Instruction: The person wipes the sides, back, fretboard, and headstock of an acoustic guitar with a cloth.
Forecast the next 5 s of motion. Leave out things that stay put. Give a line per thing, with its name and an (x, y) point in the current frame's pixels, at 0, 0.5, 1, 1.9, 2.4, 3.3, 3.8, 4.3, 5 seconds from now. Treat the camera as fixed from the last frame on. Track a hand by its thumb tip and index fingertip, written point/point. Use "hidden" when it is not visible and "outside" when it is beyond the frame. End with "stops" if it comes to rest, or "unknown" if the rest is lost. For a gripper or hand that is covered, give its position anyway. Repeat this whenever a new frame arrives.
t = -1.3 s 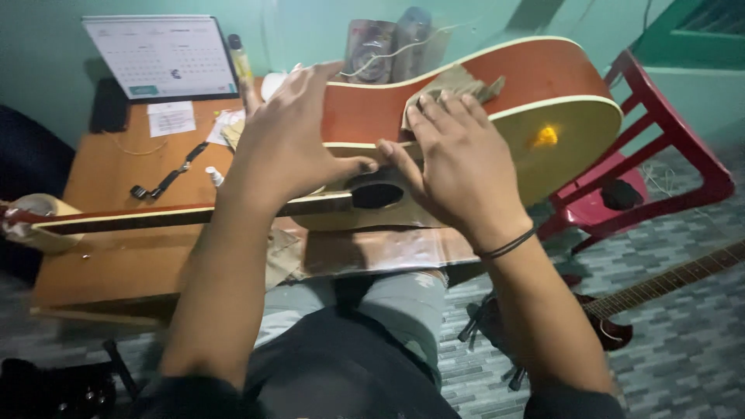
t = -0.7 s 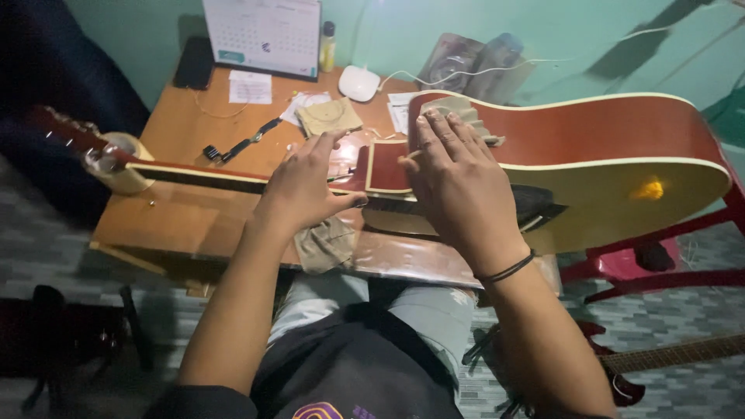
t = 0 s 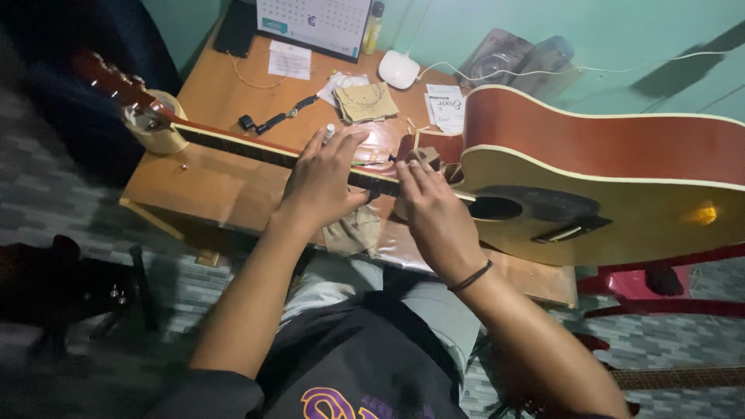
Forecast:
yellow acoustic guitar: (512, 186) (505, 186) (517, 191) (591, 194) (591, 194) (591, 194) (591, 194) (526, 184) (528, 186)
beige wiping cloth: (428, 161) (366, 228) (376, 233) stops
left hand: (366, 198)/(367, 136) (361, 194)/(373, 160) (410, 216)/(410, 169) (490, 177)/(518, 122) (488, 185)/(515, 126) (486, 185)/(518, 129) (464, 194)/(488, 126) (286, 159)/(307, 157) (293, 115)/(287, 126)
right hand: (410, 198)/(400, 163) (360, 263)/(353, 245) (455, 230)/(482, 208) (484, 180)/(538, 120) (475, 189)/(533, 122) (482, 188)/(538, 125) (484, 184)/(533, 125) (391, 210)/(390, 186) (389, 172)/(370, 138)

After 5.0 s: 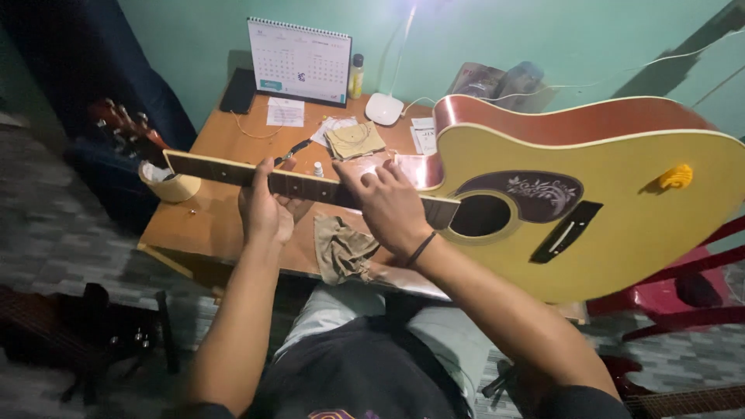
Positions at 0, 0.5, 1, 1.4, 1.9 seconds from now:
yellow acoustic guitar: (489, 198) (468, 212) (498, 239) (516, 290) (484, 240)
left hand: (270, 156)/(269, 166) (273, 143)/(263, 150) (303, 172)/(292, 178) (320, 216)/(316, 217) (305, 172)/(301, 179)
right hand: (364, 198)/(342, 169) (353, 217)/(331, 160) (383, 248)/(361, 192) (403, 289)/(385, 236) (395, 244)/(386, 216)

